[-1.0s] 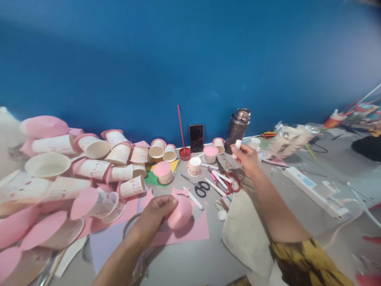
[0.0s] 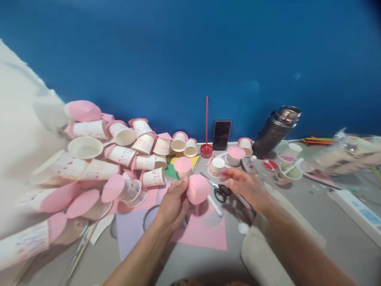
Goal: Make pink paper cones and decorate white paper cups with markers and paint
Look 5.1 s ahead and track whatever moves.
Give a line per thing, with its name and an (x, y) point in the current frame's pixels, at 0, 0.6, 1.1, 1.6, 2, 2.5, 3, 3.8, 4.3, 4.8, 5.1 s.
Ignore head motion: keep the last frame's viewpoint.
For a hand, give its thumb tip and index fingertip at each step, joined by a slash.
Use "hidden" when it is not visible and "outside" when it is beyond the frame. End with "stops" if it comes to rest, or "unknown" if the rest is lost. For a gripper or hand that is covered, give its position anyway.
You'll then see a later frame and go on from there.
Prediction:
pink paper cone: (198, 189) (204, 197) (209, 213) (202, 201) (204, 195) (204, 197) (207, 201) (205, 194) (197, 186) (201, 185) (206, 190)
left hand: (191, 177)/(190, 180) (203, 198)/(205, 204) (201, 213)/(208, 217) (194, 200)/(204, 199) (200, 197)/(208, 193) (203, 198)/(206, 201) (199, 193)/(205, 197) (199, 191)/(205, 196) (193, 186)/(196, 189) (194, 185)/(196, 192) (196, 188)/(201, 194)
right hand: (231, 179)/(228, 174) (211, 193)/(212, 199) (210, 198)/(208, 203) (210, 199)/(207, 204) (212, 208)/(206, 206) (209, 202)/(205, 203) (213, 199)/(214, 203) (214, 197)/(215, 201) (214, 186)/(218, 194) (213, 190)/(212, 190) (213, 194)/(214, 199)

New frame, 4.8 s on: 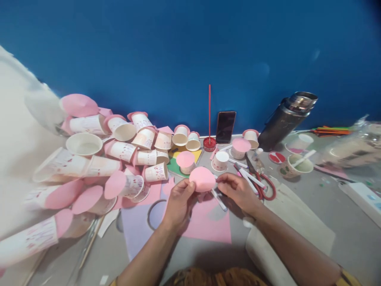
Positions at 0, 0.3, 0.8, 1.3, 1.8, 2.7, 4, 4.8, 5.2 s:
pink paper cone: (202, 180) (208, 185) (204, 187) (197, 185) (181, 196) (194, 207) (198, 200) stops
left hand: (195, 180)/(197, 186) (197, 184)/(203, 189) (185, 175)/(209, 179) (192, 181)/(195, 182) (183, 188)/(183, 188) (189, 209)/(197, 200) (190, 207)/(187, 192) (187, 204)/(192, 205) (189, 203)/(192, 207)
right hand: (215, 184)/(215, 184) (215, 189)/(216, 194) (221, 190)/(210, 191) (222, 181)/(218, 180) (213, 197)/(218, 195) (205, 207)/(207, 212) (209, 196)/(211, 203) stops

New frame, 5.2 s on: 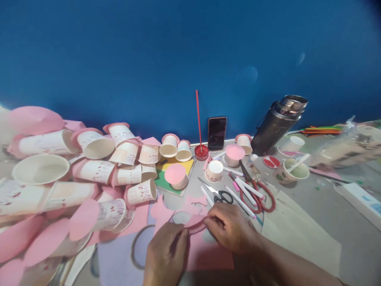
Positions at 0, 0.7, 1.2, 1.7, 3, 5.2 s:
pink paper cone: (195, 223) (194, 220) (196, 231) (201, 222) (201, 227) (207, 214)
left hand: (183, 229)/(187, 235) (180, 227)/(186, 227) (178, 232)/(186, 221) (183, 231)/(177, 209) (181, 240)/(188, 236) unknown
right hand: (207, 217)/(211, 226) (205, 219)/(206, 222) (206, 222)/(202, 212) (207, 218)/(204, 209) (209, 218)/(208, 210) (254, 174)/(251, 184)

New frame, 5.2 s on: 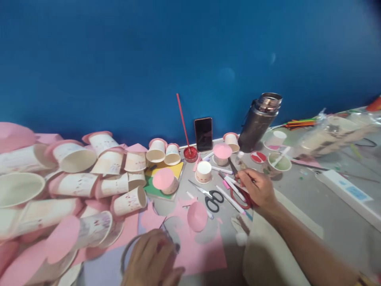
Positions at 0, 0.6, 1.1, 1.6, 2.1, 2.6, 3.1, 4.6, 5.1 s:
pink paper cone: (197, 216) (197, 216) (196, 218) (191, 225) (205, 239) (198, 232) (193, 233) (204, 219) (168, 264)
white patterned paper cup: (204, 172) (204, 172) (204, 172) (204, 172) (204, 172) (204, 172) (204, 172) (208, 171) (202, 182)
right hand: (239, 172)/(238, 182) (236, 175)/(238, 184) (235, 175)/(238, 185) (218, 205)/(215, 203) (204, 253)/(209, 241) (204, 210)/(206, 214) (216, 183)/(215, 185) (215, 169)/(211, 161) (209, 182)/(205, 170)

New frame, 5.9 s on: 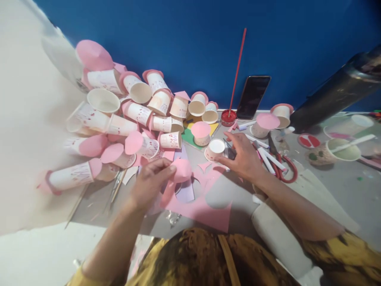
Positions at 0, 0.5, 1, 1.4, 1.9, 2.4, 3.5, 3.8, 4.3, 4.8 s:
pink paper cone: (181, 170) (229, 153) (231, 152) (237, 145) (245, 139) (242, 141) (227, 150) (224, 163) (192, 159) (193, 158)
pink paper sheet with cutouts: (199, 204) (199, 204) (208, 208) (209, 213) (173, 239) (116, 279) hidden hidden hidden hidden
left hand: (177, 167)/(173, 174) (177, 183)/(170, 174) (206, 189)/(203, 173) (203, 188)/(207, 193) unknown
right hand: (215, 155)/(221, 137) (233, 156)/(236, 160) (236, 152)/(239, 157) (242, 146)/(243, 151) (252, 139)/(255, 144) (248, 141)/(249, 146) (235, 160)/(229, 160) (242, 164)/(235, 157) (309, 150)/(301, 153) (318, 141)/(313, 145)

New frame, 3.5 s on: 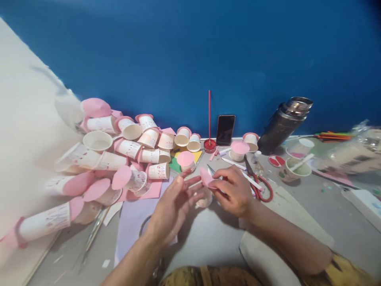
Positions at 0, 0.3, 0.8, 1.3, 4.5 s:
pink paper cone: (207, 177) (203, 189) (178, 188) stops
white glue stick: (257, 155) (257, 155) (257, 155) (257, 155) (238, 160)
left hand: (183, 174)/(192, 171) (187, 173)/(203, 177) (169, 183)/(168, 180) (173, 184)/(177, 177) (174, 184)/(175, 178)
right hand: (214, 185)/(208, 186) (218, 189)/(210, 183) (274, 170)/(271, 173) (276, 163)/(275, 166) (238, 156)/(237, 156)

